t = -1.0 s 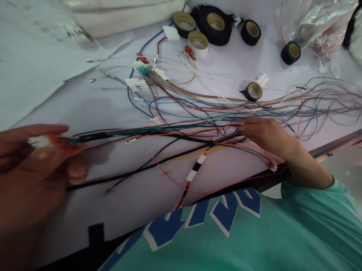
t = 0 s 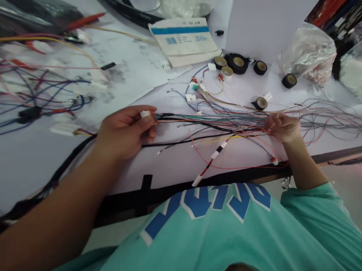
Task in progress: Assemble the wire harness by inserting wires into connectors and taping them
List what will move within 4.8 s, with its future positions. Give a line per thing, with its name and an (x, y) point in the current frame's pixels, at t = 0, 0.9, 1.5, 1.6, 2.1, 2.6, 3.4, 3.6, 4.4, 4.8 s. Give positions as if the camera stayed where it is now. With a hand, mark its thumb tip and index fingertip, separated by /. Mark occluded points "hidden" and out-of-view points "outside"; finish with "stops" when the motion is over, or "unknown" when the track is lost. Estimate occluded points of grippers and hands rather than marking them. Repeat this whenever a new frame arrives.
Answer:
multicolored wire harness with white connector: (218, 123) (226, 129) (221, 126) (219, 126) (220, 127) (219, 126) (217, 127) (217, 128) (225, 124) (225, 122)
left hand: (170, 117)/(157, 110) (161, 114)/(160, 111) (152, 118)/(159, 113) (152, 119)/(160, 115) (148, 120)/(160, 116) (154, 125)/(168, 118) (145, 125)/(167, 120) (146, 128)/(170, 121) (146, 117)/(160, 112) (156, 115)/(160, 112)
right hand: (271, 124)/(274, 127) (239, 95)/(234, 106) (168, 122)/(168, 127) (169, 123)/(169, 129) (172, 126)/(173, 130) (170, 127)/(172, 133) (160, 129)/(169, 133) (159, 130)/(170, 137) (171, 128)/(179, 128) (177, 125)/(191, 128)

